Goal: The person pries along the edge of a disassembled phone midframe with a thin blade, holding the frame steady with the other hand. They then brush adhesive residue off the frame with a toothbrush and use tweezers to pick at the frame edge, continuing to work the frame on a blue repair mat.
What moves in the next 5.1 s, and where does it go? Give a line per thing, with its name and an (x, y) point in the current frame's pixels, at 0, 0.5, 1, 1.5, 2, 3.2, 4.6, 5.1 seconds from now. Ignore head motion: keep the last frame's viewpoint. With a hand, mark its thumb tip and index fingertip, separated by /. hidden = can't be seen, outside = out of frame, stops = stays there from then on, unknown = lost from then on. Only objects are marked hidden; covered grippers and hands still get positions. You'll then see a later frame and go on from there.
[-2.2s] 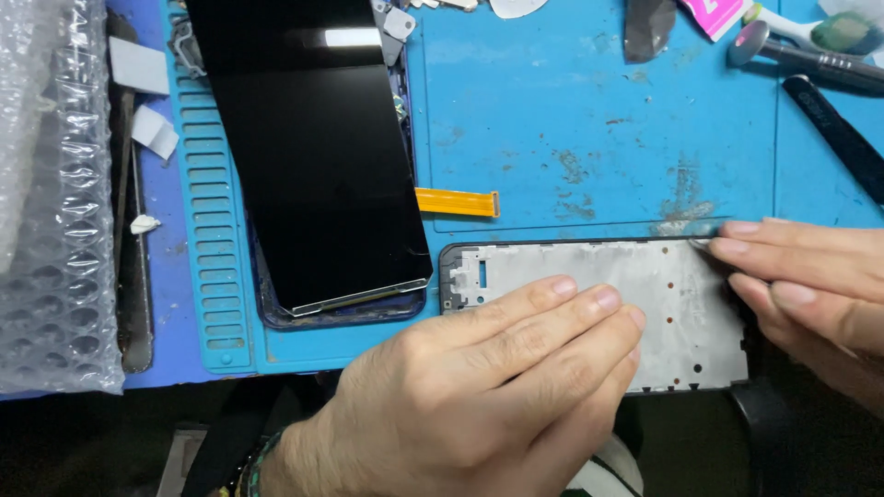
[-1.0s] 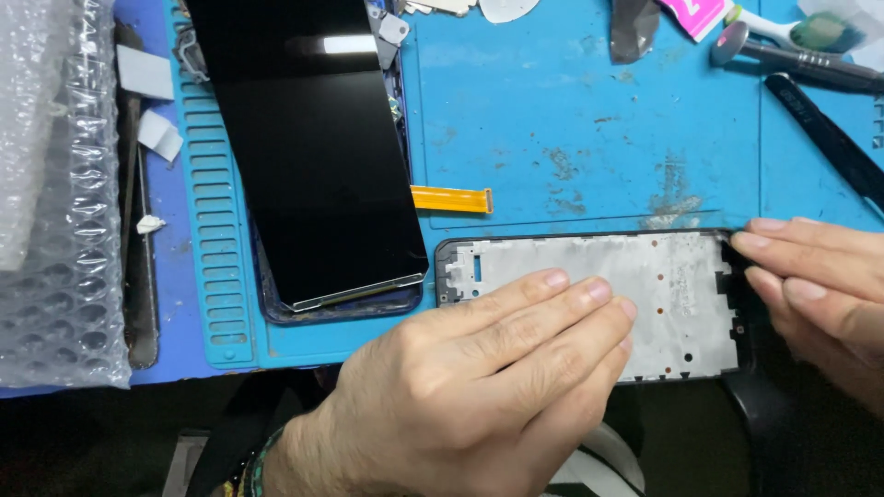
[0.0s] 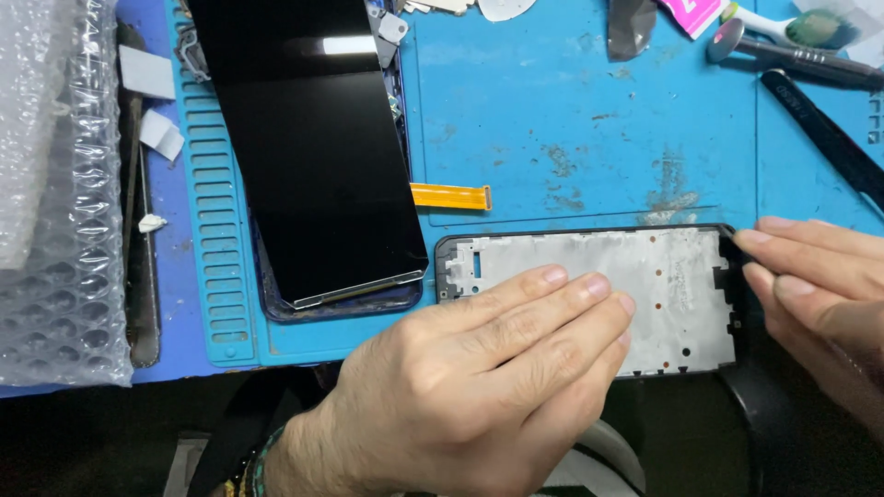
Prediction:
phone midframe with silver plate: (594, 304) (591, 309) (582, 309) (581, 301) (605, 313) (596, 313) (594, 316) (645, 322)
metal scalpel: (808, 287) (780, 288) (774, 291) (768, 294) (763, 297) (704, 299) (742, 300) (751, 292)
left hand: (605, 361)/(617, 340) (599, 362)/(611, 342) (587, 366)/(590, 350) (596, 356)/(600, 347) (610, 374)/(623, 360) (594, 377)/(613, 350) (581, 410)/(580, 382) (632, 414)/(639, 388)
right hand: (756, 290)/(779, 287) (735, 295)/(763, 279) (700, 298)/(722, 279) (799, 262)/(828, 248) (725, 311)/(761, 288) (647, 337)/(663, 301) (690, 305)/(675, 272) (700, 293)/(734, 297)

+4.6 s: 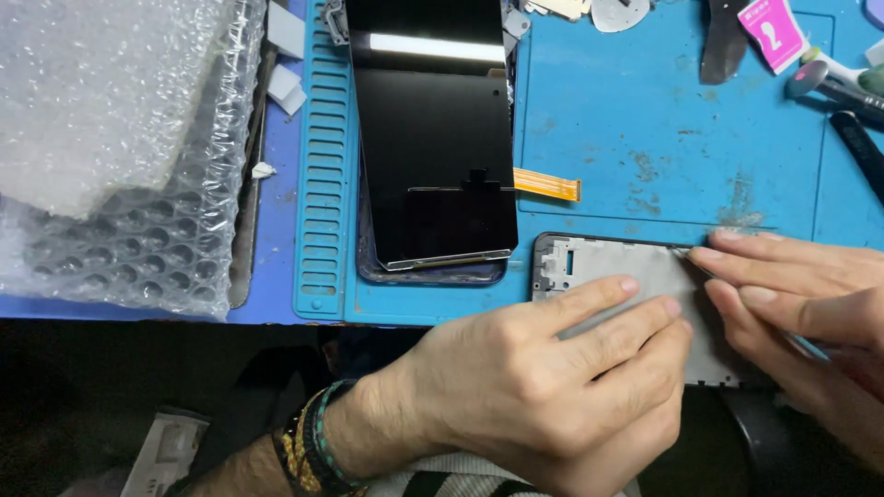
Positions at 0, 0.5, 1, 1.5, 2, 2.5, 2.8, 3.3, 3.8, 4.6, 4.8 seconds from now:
phone midframe with silver plate: (677, 309) (717, 322) (724, 324) (726, 325) (727, 326) (728, 328) (728, 329) (729, 333) stops
metal scalpel: (778, 323) (782, 318) (792, 334) (799, 342) (776, 340) (769, 348) (772, 351) (791, 361) (798, 364) (800, 359) (816, 356)
left hand: (661, 393)/(657, 369) (703, 403)/(705, 382) (683, 375)/(691, 361) (679, 370)/(691, 358) (675, 373)/(695, 356) (673, 380)/(685, 361) (670, 391)/(675, 379) (675, 394)/(672, 386) stops
right hand: (725, 324)/(713, 292) (731, 316)/(767, 321) (745, 340)/(777, 320) (748, 337)/(776, 323) (730, 328)/(726, 305) (713, 358)/(731, 327) (713, 356)/(727, 335) (727, 353)/(749, 337) (734, 351)/(758, 339) (738, 360)/(751, 343) (763, 341)/(791, 326)

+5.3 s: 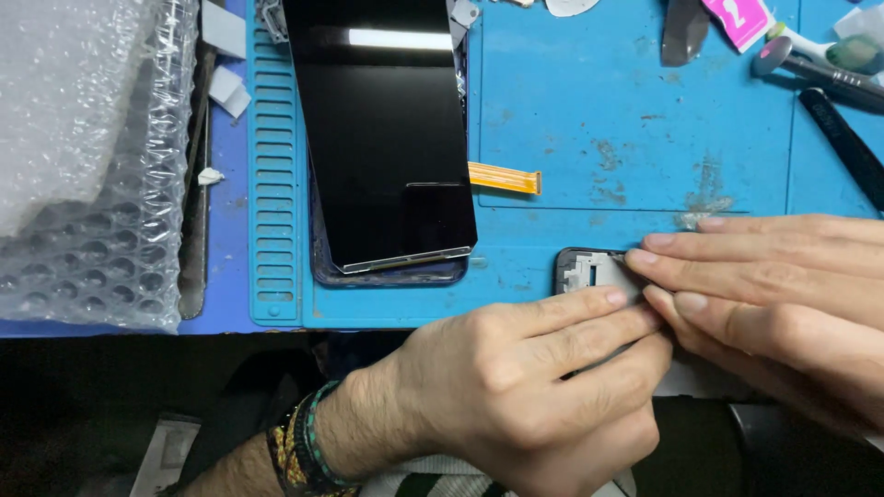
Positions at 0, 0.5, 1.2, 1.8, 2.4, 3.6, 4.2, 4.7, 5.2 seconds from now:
phone midframe with silver plate: (693, 326) (679, 326) (676, 324) (675, 328) (672, 325) (672, 324) (688, 324) stops
metal scalpel: (732, 338) (697, 335) (701, 332) (693, 341) (697, 344) (728, 324) (760, 333) (763, 349) (741, 354)
left hand: (639, 386)/(648, 363) (631, 390)/(634, 387) (630, 385)/(633, 382) (629, 392)/(630, 386) (629, 392)/(605, 403) (634, 395)/(619, 390) (639, 412)/(611, 402) (642, 399)/(626, 400) (640, 389)/(631, 395)
right hand: (666, 359)/(664, 321) (637, 347)/(632, 319) (630, 346)/(631, 314) (644, 371)/(620, 321) (630, 377)/(609, 331) (657, 307)/(655, 292) (695, 333)/(709, 307) (688, 343)/(723, 340) (671, 351)/(679, 336)

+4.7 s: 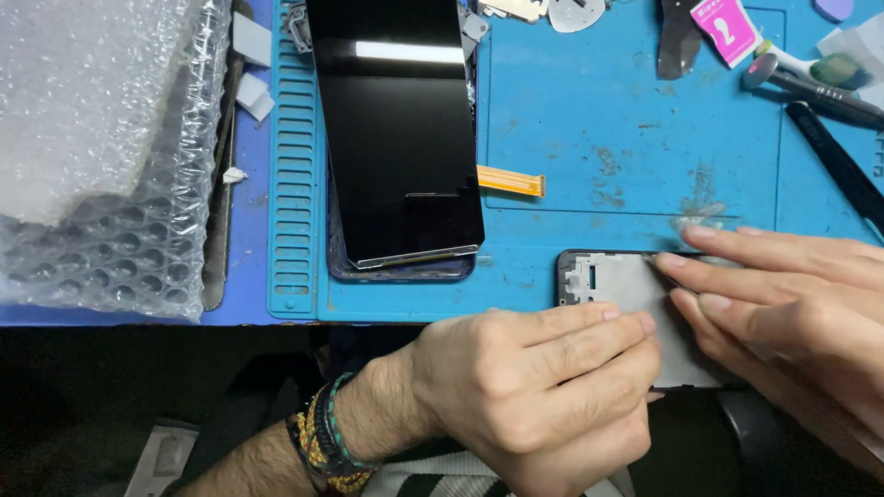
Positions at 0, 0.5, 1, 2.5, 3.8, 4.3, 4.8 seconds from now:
phone midframe with silver plate: (691, 320) (689, 320) (695, 325) (706, 324) (718, 331) stops
metal scalpel: (760, 349) (740, 355) (760, 362) (780, 365) (806, 374) (830, 374) (846, 368)
left hand: (642, 393)/(627, 394) (640, 384)/(631, 390) (650, 386)/(639, 395) (675, 382)/(648, 388) (683, 389)/(655, 397) (679, 391)/(652, 399) (675, 390)/(649, 402)
right hand: (688, 344)/(722, 341) (673, 352)/(680, 337) (691, 348)/(722, 342) (707, 352)/(737, 338) (742, 368)/(752, 354) (769, 351)/(797, 340) (789, 338)/(824, 333)

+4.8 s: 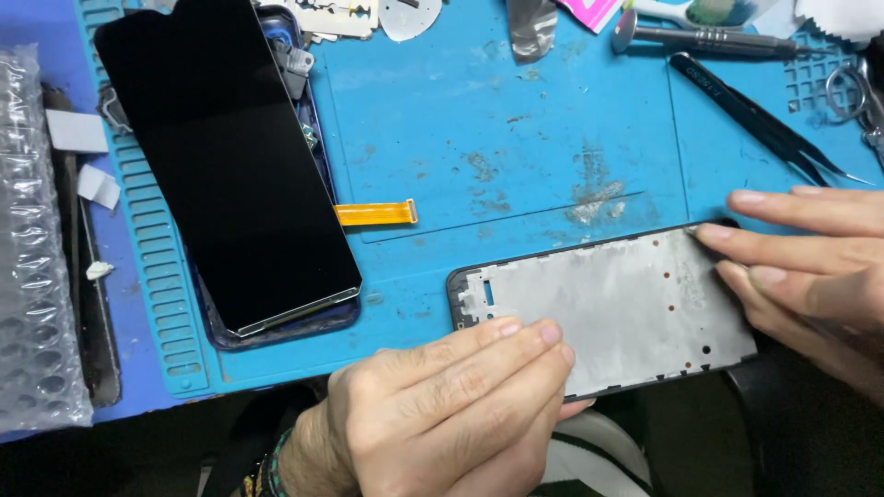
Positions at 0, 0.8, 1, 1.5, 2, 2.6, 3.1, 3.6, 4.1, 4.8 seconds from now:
phone midframe with silver plate: (605, 312) (610, 308) (612, 313) (635, 322) (652, 372) (637, 362) (619, 361) (601, 341) (610, 332) (604, 339)
metal scalpel: (794, 308) (801, 318) (785, 297) (743, 245) (698, 188) stops
white and green toothbrush: (670, 11) (670, 11) (670, 11) (670, 11) outside outside outside (827, 211) (862, 254) (843, 242)
gray precision screwdriver: (713, 41) (713, 41) (713, 41) (713, 41) (713, 41) outside (710, 30) outside stops
left hand: (573, 383)/(546, 402) (575, 378)/(552, 395) (572, 381)/(555, 397) (593, 388)/(584, 402) (600, 432)/(614, 425) (583, 415)/(596, 407) (569, 416)/(577, 405) (591, 406)/(606, 394) (608, 391)/(629, 384) (605, 404)/(627, 390)
right hand: (737, 283)/(763, 275) (732, 283)/(739, 261) (788, 276)/(816, 242) (877, 148)/(862, 140) (795, 67)/(724, 12) outside (690, 6)/outside (822, 232)/(786, 222) (794, 265)/(794, 209) (828, 269)/(789, 270)

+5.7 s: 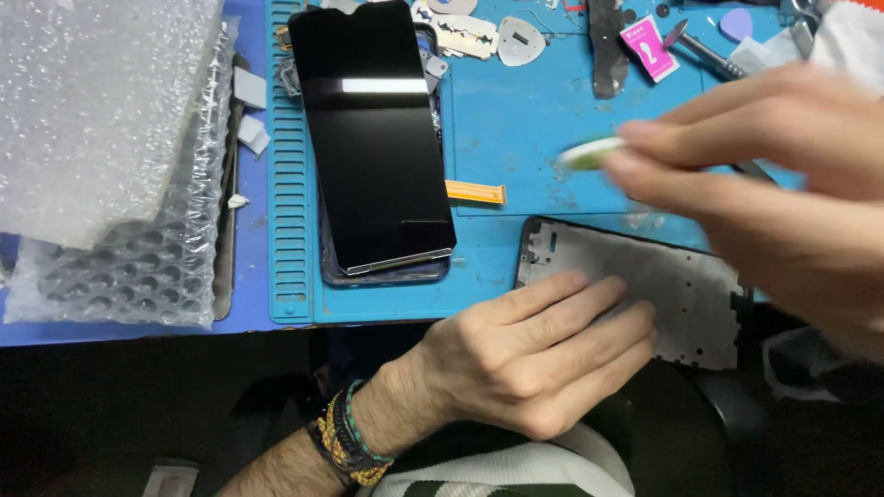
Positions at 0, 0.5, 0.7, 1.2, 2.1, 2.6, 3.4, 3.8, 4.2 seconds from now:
phone midframe with silver plate: (633, 293) (628, 290) (628, 288) (636, 285) (650, 295) (642, 296) (633, 296) (640, 296) (648, 299)
white and green toothbrush: (663, 145) (674, 121) (610, 234) (777, 283) (805, 264) (727, 222) (613, 236) (642, 231) (674, 246)
right hand: (647, 201)/(645, 183) (636, 171)/(625, 165) (581, 267)/(561, 244) (755, 326)/(738, 311) (762, 297)/(770, 283) (698, 252)/(694, 248) (580, 262)/(560, 230) (614, 254)/(588, 225) (657, 287)/(618, 243)

